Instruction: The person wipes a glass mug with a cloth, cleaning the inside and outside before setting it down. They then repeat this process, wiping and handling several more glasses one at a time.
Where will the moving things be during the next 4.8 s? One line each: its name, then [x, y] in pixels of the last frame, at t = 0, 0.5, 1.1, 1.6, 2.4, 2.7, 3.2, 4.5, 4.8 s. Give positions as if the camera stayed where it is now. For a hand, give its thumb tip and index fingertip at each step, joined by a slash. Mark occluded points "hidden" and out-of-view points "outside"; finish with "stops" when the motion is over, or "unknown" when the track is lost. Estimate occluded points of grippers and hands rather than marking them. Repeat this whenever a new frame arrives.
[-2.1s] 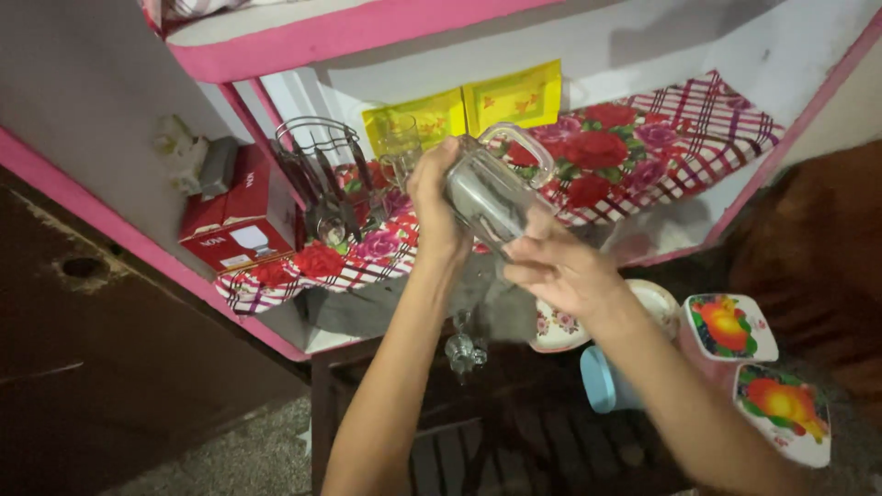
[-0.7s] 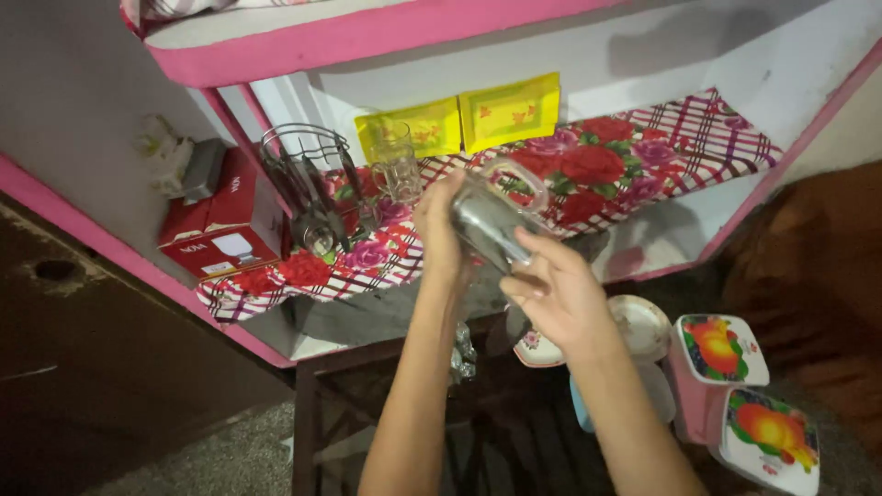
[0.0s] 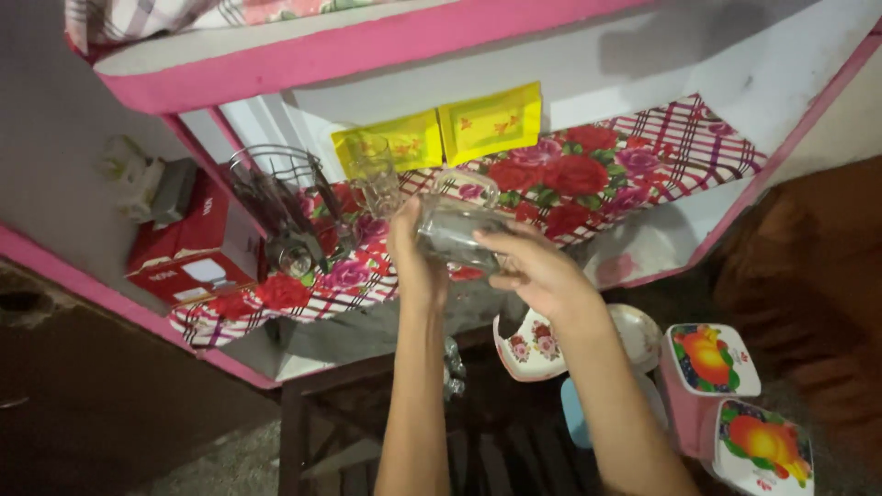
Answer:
clear glass mug: [462, 231] [466, 246] [479, 233] [545, 241] [545, 224] [520, 201] [477, 202] [437, 168] [423, 162]
grey wiping cloth: [469, 240] [546, 294] [551, 298] [579, 308] [610, 278] [613, 255] [539, 238] [493, 230] [490, 223]
left hand: [409, 206]/[429, 201] [417, 220]/[435, 213] [427, 198]/[456, 193] [492, 202]/[527, 206] [496, 190]/[528, 192] [461, 188]/[486, 176] [425, 192]/[472, 186] [439, 208]/[445, 216] [435, 212]/[433, 212]
right hand: [481, 237]/[477, 227] [522, 241]/[519, 250] [535, 271]/[527, 278] [597, 284]/[582, 294] [604, 226]/[593, 236] [583, 174]/[578, 188] [511, 197]/[488, 154] [438, 183]/[448, 153] [427, 177]/[434, 145]

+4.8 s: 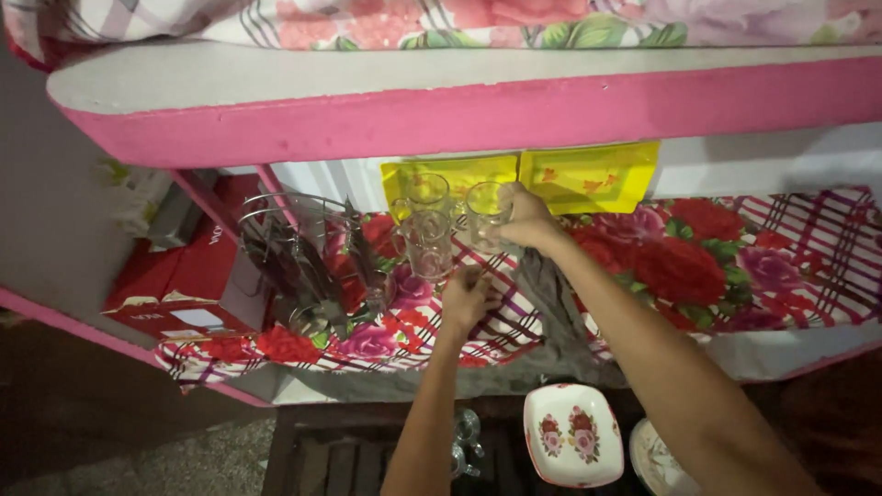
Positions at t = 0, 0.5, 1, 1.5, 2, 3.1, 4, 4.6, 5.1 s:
clear glass mug: [460, 459] [460, 459] [460, 459] [460, 459] [460, 459] [451, 475] [509, 495] outside outside
grey wiping cloth: [554, 306] [556, 320] [555, 323] [549, 324] [595, 397] outside outside outside outside
left hand: [487, 274]/[484, 270] [490, 278]/[484, 271] [489, 283]/[485, 275] [487, 286]/[484, 273] [467, 363]/[463, 349] outside outside/[502, 454] outside/[579, 456] outside/[618, 472]
right hand: [487, 233]/[502, 192] [487, 242]/[513, 225] [500, 239]/[513, 220] [500, 239]/[509, 223] [546, 366]/[554, 369] [460, 489]/[463, 482] outside outside outside

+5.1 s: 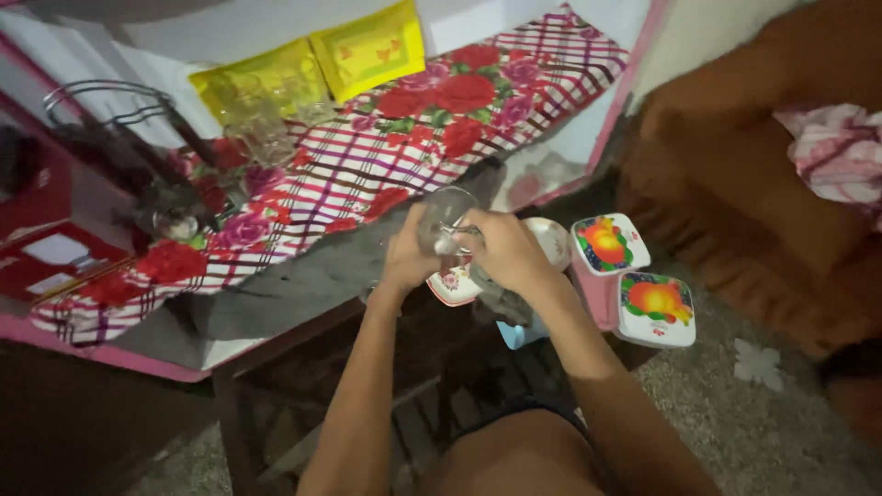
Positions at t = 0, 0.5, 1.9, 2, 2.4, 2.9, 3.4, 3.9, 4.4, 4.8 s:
clear glass mug: [448, 223] [482, 224] [433, 179] [418, 184] [394, 194] [372, 190] [360, 176] [357, 178] [364, 179] [363, 154]
grey wiping cloth: [504, 298] [524, 297] [507, 195] [480, 176] [424, 182] [398, 190] [404, 192] [418, 193] [382, 179] [378, 156]
left hand: [457, 264]/[436, 208] [492, 263]/[469, 208] [463, 206]/[424, 174] [450, 211]/[407, 178] [415, 213]/[374, 175] [392, 212]/[354, 166] [379, 201]/[340, 139] [373, 213]/[325, 147] [376, 221]/[343, 143] [367, 200]/[335, 115]
right hand: [459, 237]/[466, 227] [491, 238]/[502, 230] [444, 149]/[446, 136] [444, 117]/[443, 102] [415, 141]/[398, 113] [386, 155]/[369, 144] [377, 159]/[362, 162] [427, 149]/[424, 117] [379, 129]/[382, 166] [426, 185]/[383, 134]

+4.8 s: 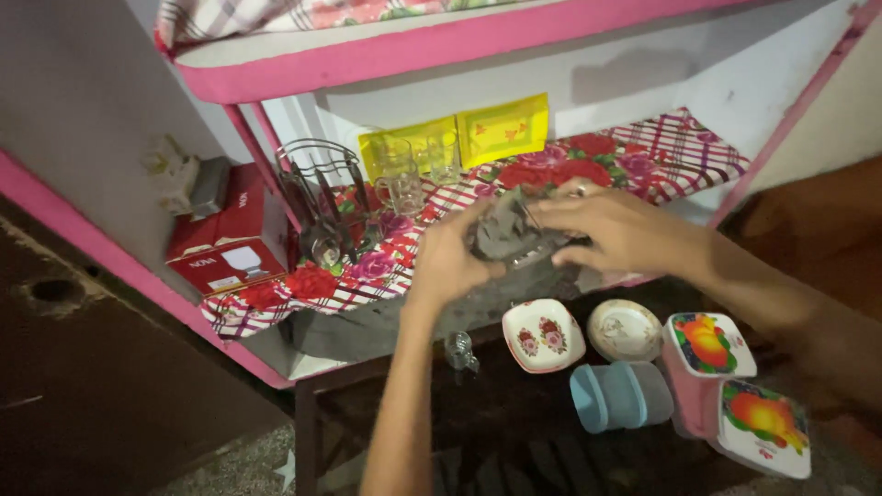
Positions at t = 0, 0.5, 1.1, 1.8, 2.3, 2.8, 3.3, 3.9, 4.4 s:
clear glass mug: [504, 229] [519, 190] [540, 187] [517, 184] [520, 220] [507, 212] [524, 222] [507, 225] [510, 220]
grey wiping cloth: [521, 234] [524, 190] [539, 181] [516, 192] [517, 230] [504, 222] [520, 232] [508, 234] [505, 230]
left hand: [501, 268]/[489, 196] [504, 233]/[516, 154] [493, 212]/[532, 149] [489, 167]/[472, 105] [504, 173]/[504, 162] [450, 136]/[487, 167] [486, 179]/[504, 150] [479, 149]/[486, 179] [473, 145]/[491, 182]
right hand: [559, 265]/[529, 217] [539, 238]/[527, 182] [579, 216]/[525, 188] [529, 222]/[521, 207] [541, 253]/[532, 222] [510, 260]/[498, 229] [538, 252]/[536, 253] [507, 282]/[495, 228] [536, 269]/[502, 224]

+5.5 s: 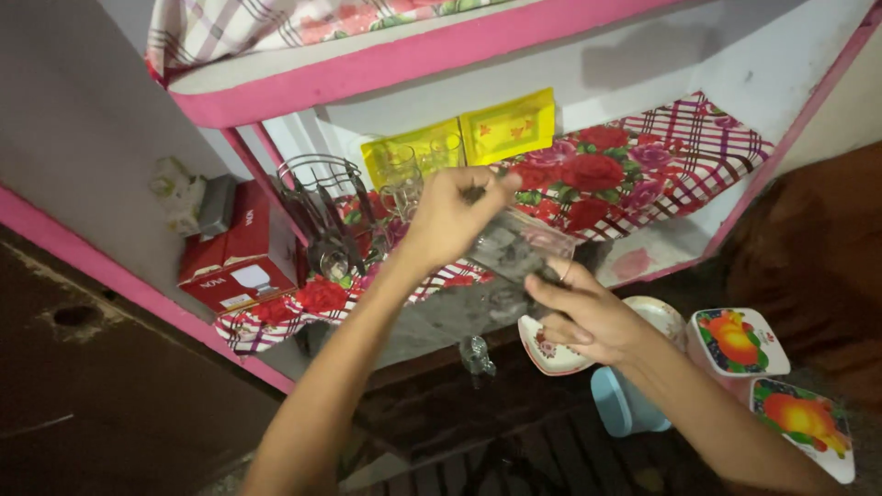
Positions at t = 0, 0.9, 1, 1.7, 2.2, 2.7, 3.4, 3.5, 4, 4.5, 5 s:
clear glass mug: [520, 245] [507, 226] [487, 220] [517, 234] [535, 235] [519, 223] [512, 236] [512, 236] [537, 240] [531, 246] [533, 233]
grey wiping cloth: [513, 259] [520, 240] [543, 237] [586, 266] [598, 251] [556, 332] [570, 300] [565, 288] [578, 316] [578, 324] [574, 331]
left hand: [516, 182]/[502, 207] [472, 172]/[481, 175] [435, 181]/[449, 185] [476, 227]/[528, 235] [498, 227]/[547, 228] [487, 226]/[537, 232] [478, 237]/[519, 237] [477, 236]/[521, 236] [508, 244]/[530, 238] [531, 251]/[520, 236] [515, 228]/[528, 225]
right hand: [538, 286]/[519, 262] [549, 248]/[548, 242] [582, 247]/[586, 240] [590, 222]/[604, 206] [594, 210]/[590, 194] [573, 226]/[568, 200] [573, 200]/[566, 182] [582, 207]/[609, 180] [583, 206]/[572, 228] [572, 247]/[580, 217] [602, 207]/[588, 246]

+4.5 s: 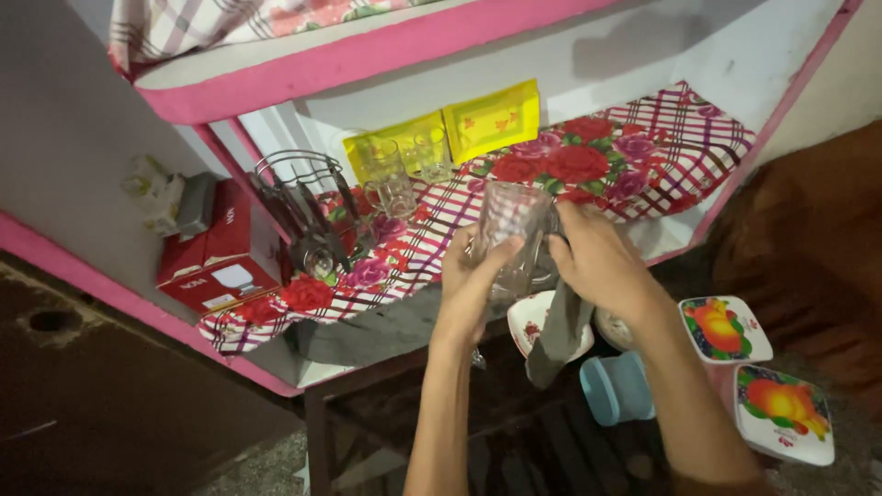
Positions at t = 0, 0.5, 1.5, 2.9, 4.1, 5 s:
clear glass mug: [511, 240] [512, 227] [509, 247] [474, 248] [496, 265] [443, 234]
grey wiping cloth: [560, 317] [556, 324] [561, 284] [500, 307] [543, 330] [477, 306]
left hand: [511, 245]/[500, 230] [494, 222]/[507, 219] [496, 243]/[509, 236] [440, 253]/[469, 247] [466, 249]/[500, 244] [423, 239]/[434, 220]
right hand: [552, 240]/[561, 209] [582, 199]/[569, 238] [529, 186]/[542, 158] [516, 272]/[502, 252] [508, 234]/[494, 216] [481, 283]/[464, 256]

